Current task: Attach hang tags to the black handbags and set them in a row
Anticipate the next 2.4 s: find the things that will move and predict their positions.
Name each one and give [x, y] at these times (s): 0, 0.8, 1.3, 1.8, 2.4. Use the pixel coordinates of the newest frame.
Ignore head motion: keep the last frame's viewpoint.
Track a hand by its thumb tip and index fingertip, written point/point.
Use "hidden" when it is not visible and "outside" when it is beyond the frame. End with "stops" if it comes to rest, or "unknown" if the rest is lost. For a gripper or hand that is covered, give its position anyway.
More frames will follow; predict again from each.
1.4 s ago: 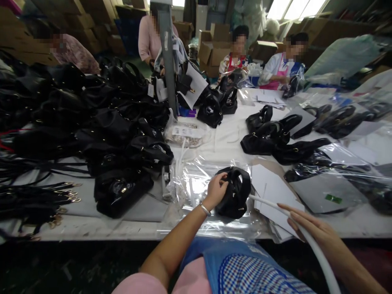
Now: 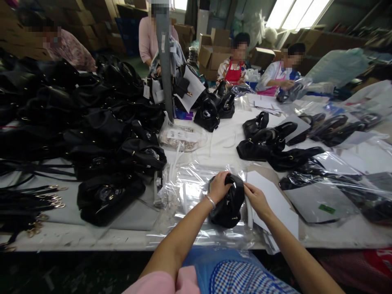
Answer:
black handbag: [228, 202] [227, 202] [235, 206] [241, 206] [248, 209]
left hand: [231, 184]/[231, 173] [229, 183]/[229, 175] [244, 187]/[242, 187] [243, 185]/[239, 183] [247, 186]/[243, 186]
right hand: [242, 184]/[238, 181] [242, 190]/[237, 181] [243, 192]/[240, 182] [242, 199]/[236, 194] [246, 205]/[237, 191]

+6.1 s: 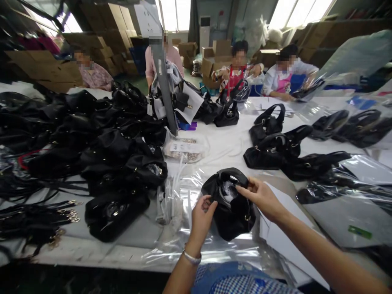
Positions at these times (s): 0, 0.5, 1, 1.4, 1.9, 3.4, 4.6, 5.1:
black handbag: [229, 206] [222, 224] [222, 222] [221, 233] [224, 232] [231, 231] [230, 224] [236, 220]
left hand: [215, 201]/[212, 197] [227, 230]/[223, 223] [219, 233]/[221, 231] [205, 241]/[211, 252] [225, 219]/[235, 214] [230, 219]/[236, 217] [235, 197]/[236, 194] [236, 198]/[237, 189]
right hand: [237, 186]/[238, 185] [238, 222]/[235, 206] [222, 237]/[219, 231] [222, 255]/[217, 244] [228, 255]/[220, 243] [236, 236]/[232, 226] [250, 218]/[251, 207] [249, 214]/[253, 206]

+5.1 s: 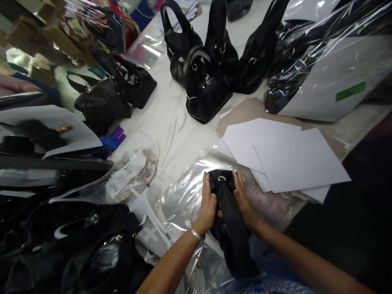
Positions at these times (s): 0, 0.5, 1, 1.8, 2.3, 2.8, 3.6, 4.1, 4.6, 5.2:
black handbag: [229, 219] [225, 215] [217, 208] [233, 236] [235, 225] [232, 227] [232, 227] [232, 227] [228, 249] [220, 237]
left hand: [211, 192]/[206, 175] [217, 186]/[208, 171] [183, 202]/[192, 191] [189, 253]/[188, 225] [203, 246]/[199, 223] outside/[184, 288] outside/[198, 289] outside unknown
right hand: [237, 192]/[236, 174] [231, 183]/[226, 169] [236, 200]/[227, 188] [266, 255]/[255, 236] [269, 240]/[265, 210] [282, 284]/[271, 256] outside [216, 285]/[204, 282] outside/[225, 283] [239, 238]/[222, 220]

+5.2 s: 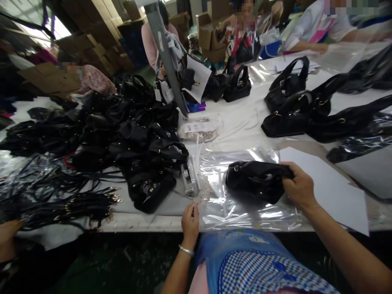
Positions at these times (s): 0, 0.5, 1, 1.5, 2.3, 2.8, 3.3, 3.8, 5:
black handbag: [257, 181] [252, 184] [252, 184] [252, 184] [252, 183] [249, 181] stops
white hang tag with string: hidden hidden [189, 212] [210, 224] [230, 205] [242, 193] hidden hidden hidden
left hand: [195, 208]/[197, 204] [201, 209]/[197, 198] [190, 210]/[191, 207] [211, 221]/[211, 215] [233, 173]/[235, 167] [232, 173]/[234, 167] [232, 171]/[233, 166] [231, 171]/[232, 166] [230, 179]/[231, 181]
right hand: [283, 175]/[276, 165] [265, 182]/[269, 163] [248, 205]/[242, 194] [208, 204]/[202, 207] [258, 187]/[255, 181] [243, 176]/[243, 172] [239, 174]/[237, 170] [236, 175]/[233, 170] [237, 183]/[234, 180]

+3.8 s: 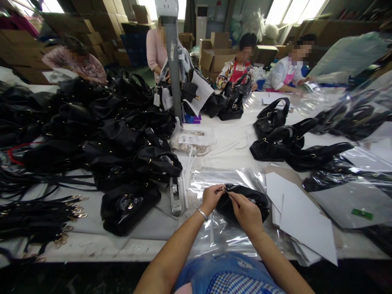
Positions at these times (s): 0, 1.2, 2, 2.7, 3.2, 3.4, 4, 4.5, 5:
white hang tag with string: hidden hidden [230, 217] [226, 213] [228, 206] hidden hidden hidden hidden
left hand: [224, 191]/[225, 186] [225, 202]/[226, 204] [226, 202]/[227, 203] [229, 205]/[227, 200] [230, 204]/[232, 204] [231, 205]/[230, 201] stops
right hand: [232, 198]/[228, 192] [233, 208]/[229, 203] [237, 209]/[234, 209] [235, 209]/[234, 207] [234, 208]/[234, 206] [234, 208]/[233, 205] [234, 207]/[234, 205] [234, 207]/[234, 206] [232, 208]/[232, 207]

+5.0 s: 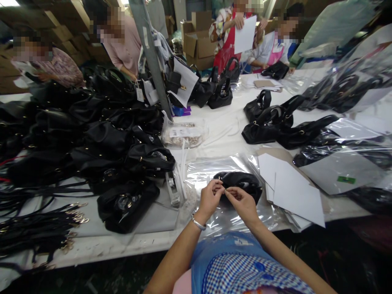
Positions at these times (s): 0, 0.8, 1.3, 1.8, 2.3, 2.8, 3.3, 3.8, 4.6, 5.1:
white hang tag with string: hidden hidden hidden hidden [218, 188] [238, 203] [246, 192] [243, 191] hidden hidden
left hand: [223, 189]/[223, 184] [223, 190]/[224, 184] [223, 190]/[223, 183] [225, 193]/[226, 184] [220, 192]/[216, 178] [232, 197]/[231, 198] [241, 196]/[240, 193] [235, 203]/[236, 195] [243, 177]/[237, 185] [242, 187]/[243, 190]
right hand: [226, 192]/[226, 191] [227, 192]/[228, 191] [228, 192]/[228, 190] [228, 191]/[228, 190] [237, 196]/[233, 193] [248, 200]/[242, 194] [257, 198]/[252, 193] [255, 194]/[247, 192] [257, 197]/[250, 198] [257, 200]/[254, 204]

